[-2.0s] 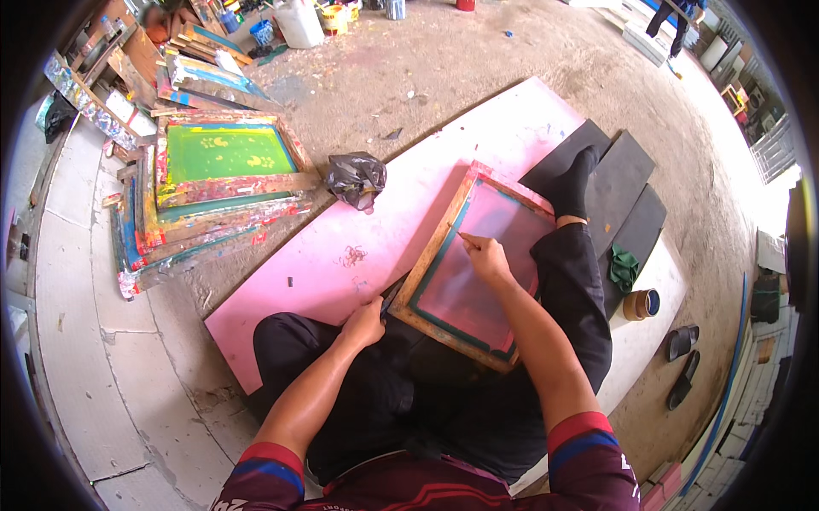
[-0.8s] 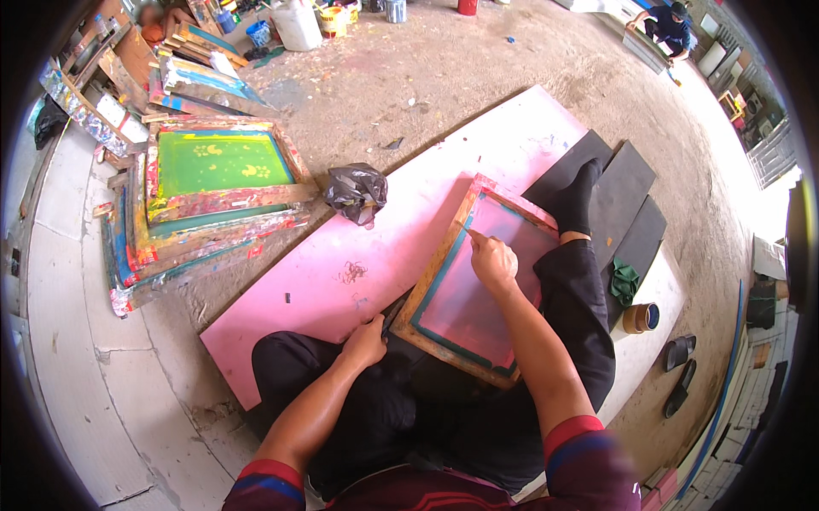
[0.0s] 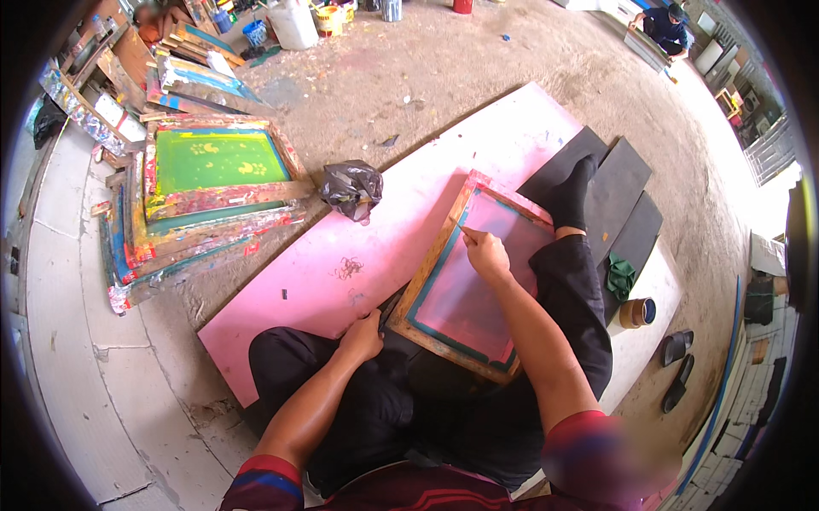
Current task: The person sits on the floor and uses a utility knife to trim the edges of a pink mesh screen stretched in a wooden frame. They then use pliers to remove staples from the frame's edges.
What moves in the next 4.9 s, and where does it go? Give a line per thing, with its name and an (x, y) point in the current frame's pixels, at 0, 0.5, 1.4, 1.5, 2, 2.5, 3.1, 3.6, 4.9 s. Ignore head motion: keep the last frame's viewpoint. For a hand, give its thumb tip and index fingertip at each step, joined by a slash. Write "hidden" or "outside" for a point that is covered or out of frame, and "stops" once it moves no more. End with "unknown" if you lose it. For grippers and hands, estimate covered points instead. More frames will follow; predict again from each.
right hand: (468, 236)/(465, 228) (465, 231)/(463, 226) (472, 252)/(468, 237) (469, 248)/(465, 238) (468, 243)/(466, 235) (468, 240)/(462, 237) (473, 229)/(469, 219) (474, 232)/(468, 218) (474, 235)/(471, 225)

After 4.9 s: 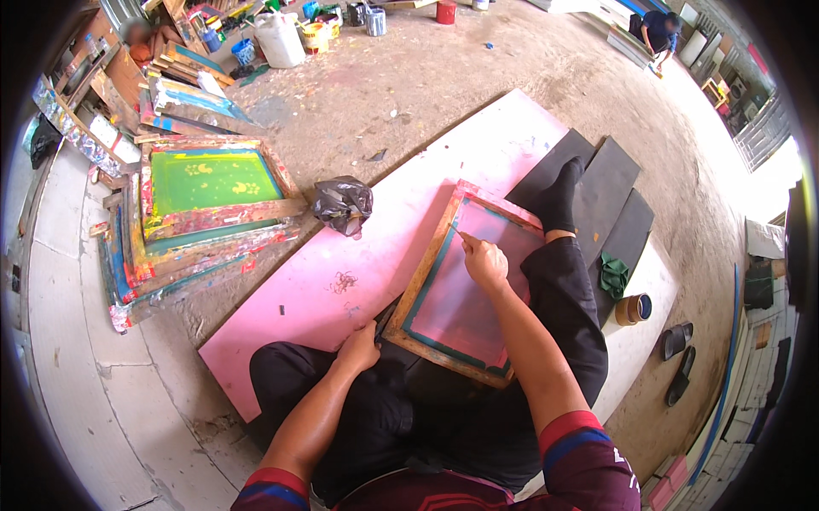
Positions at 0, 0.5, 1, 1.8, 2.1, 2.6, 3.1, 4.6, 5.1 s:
thin red-handled screwdriver: (465, 239) (462, 241) (459, 236) (463, 244) (467, 238) (467, 230) (466, 221) (466, 226) (467, 229)
right hand: (466, 244)/(462, 234) (464, 244)/(461, 235) (460, 242)/(455, 233) (464, 248)/(463, 239) (467, 237)/(464, 225) (471, 237)/(469, 226) (469, 228)/(463, 215) (471, 234)/(467, 224) (469, 230)/(466, 222)

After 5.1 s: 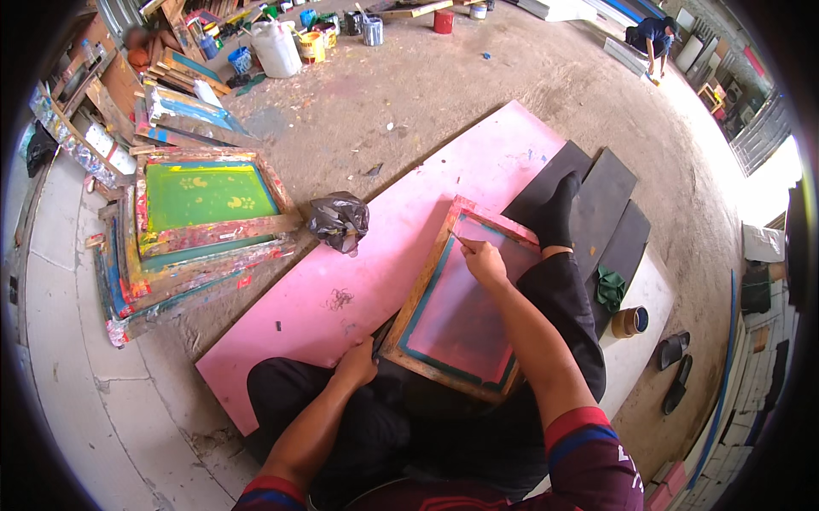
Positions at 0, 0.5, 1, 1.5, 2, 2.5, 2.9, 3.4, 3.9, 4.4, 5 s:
thin red-handled screwdriver: (463, 244) (465, 240) (459, 239) (463, 238) (465, 225) (466, 229) (468, 227) (463, 222) stops
right hand: (465, 245)/(462, 237) (467, 244)/(463, 235) (463, 241)/(459, 235) (468, 243)/(467, 235) (469, 233)/(464, 223) (469, 230)/(464, 224) (466, 227)/(463, 221) (461, 219)/(456, 223) (471, 227)/(470, 216) (470, 224)/(467, 217) (467, 219)/(464, 213)

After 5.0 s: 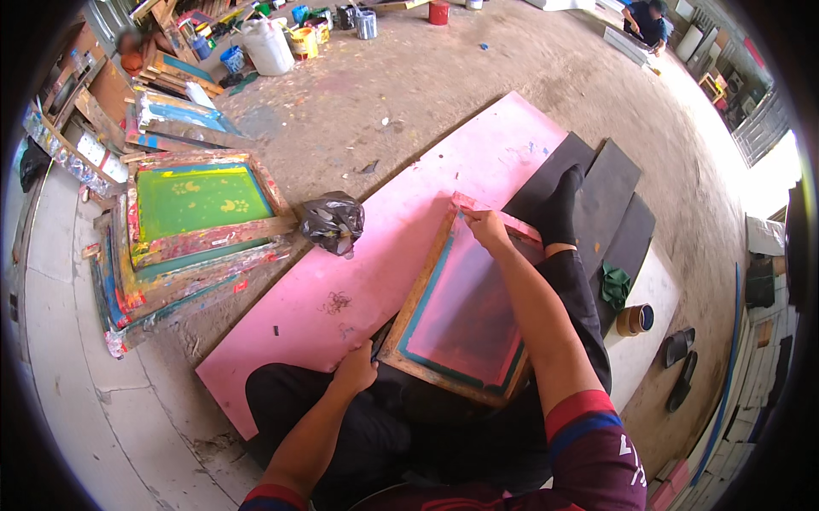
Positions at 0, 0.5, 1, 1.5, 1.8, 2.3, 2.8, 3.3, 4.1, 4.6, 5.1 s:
right hand: (465, 217)/(463, 211) (463, 216)/(458, 214) (466, 223)/(466, 215) (471, 241)/(464, 228) (467, 239)/(464, 227) (469, 234)/(464, 223) (459, 233)/(456, 228) (473, 227)/(470, 216) (467, 228)/(466, 219) (470, 223)/(470, 212) (468, 221)/(465, 232)

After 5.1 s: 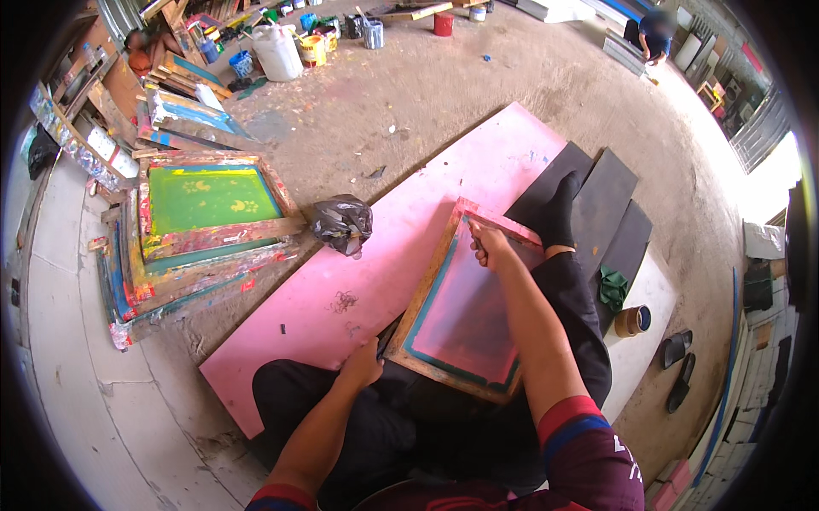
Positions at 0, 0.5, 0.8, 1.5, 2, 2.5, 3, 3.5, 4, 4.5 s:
wooden frame with pink mesh screen: (468, 299) (468, 299) (468, 299) (484, 300) (490, 295) (481, 289) (482, 291) (485, 293) (474, 284) (483, 272)
thin red-handled screwdriver: (473, 229) (461, 284) (471, 301) (546, 304) (552, 292) (534, 248) (545, 306) (549, 331) (554, 282) (564, 255)
blue-handled pliers: (384, 340) (383, 324) (385, 324) (416, 275) (422, 275) (432, 320) (429, 317) (438, 315) (445, 329) (472, 327)
left hand: (383, 360)/(374, 344) (383, 347)/(377, 335) (385, 346)/(374, 329) (430, 296)/(404, 283) (426, 300)/(410, 288) (449, 340)/(427, 336) (424, 336)/(423, 308) (417, 312)/(428, 303) (432, 340)/(433, 319) (464, 338)/(461, 314)
right hand: (473, 223)/(470, 234) (452, 292)/(464, 292) (462, 314)/(473, 307) (534, 315)/(550, 317) (548, 306)/(557, 300) (537, 254)/(539, 246) (542, 309)/(561, 294) (545, 333)/(574, 319) (555, 294)/(565, 276) (563, 264)/(572, 252)

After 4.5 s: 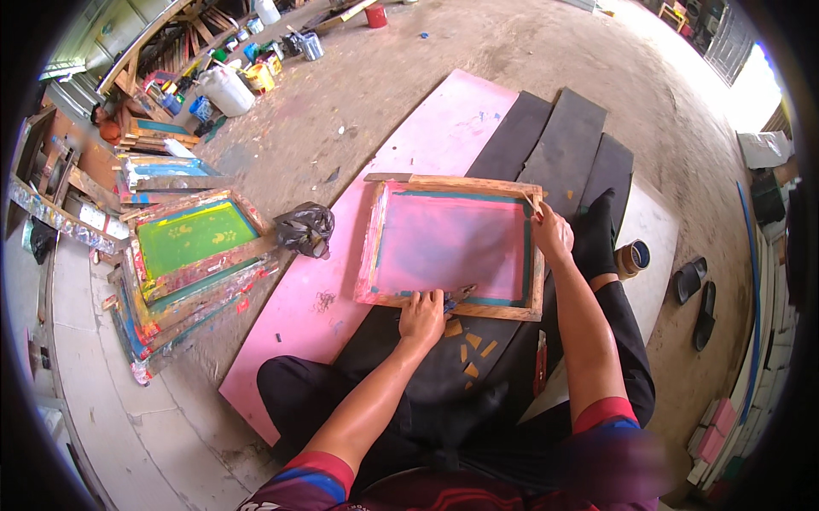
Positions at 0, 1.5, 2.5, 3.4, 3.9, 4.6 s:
thin red-handled screwdriver: (535, 208) (443, 336) (424, 326) (429, 312) (431, 301) (450, 304)
blue-handled pliers: (452, 301) (458, 359) (531, 348) (538, 349) (527, 338) (486, 342)
left hand: (447, 315)/(437, 291) (446, 343)/(462, 339) (438, 340)/(434, 338) (441, 333)/(437, 327) (440, 325)/(436, 314) (463, 313)/(463, 314)
right hand: (535, 217)/(543, 203) (447, 366)/(442, 363) (528, 348)/(519, 350) (529, 351)/(533, 361) (521, 348)/(527, 353) (486, 357)/(494, 347)

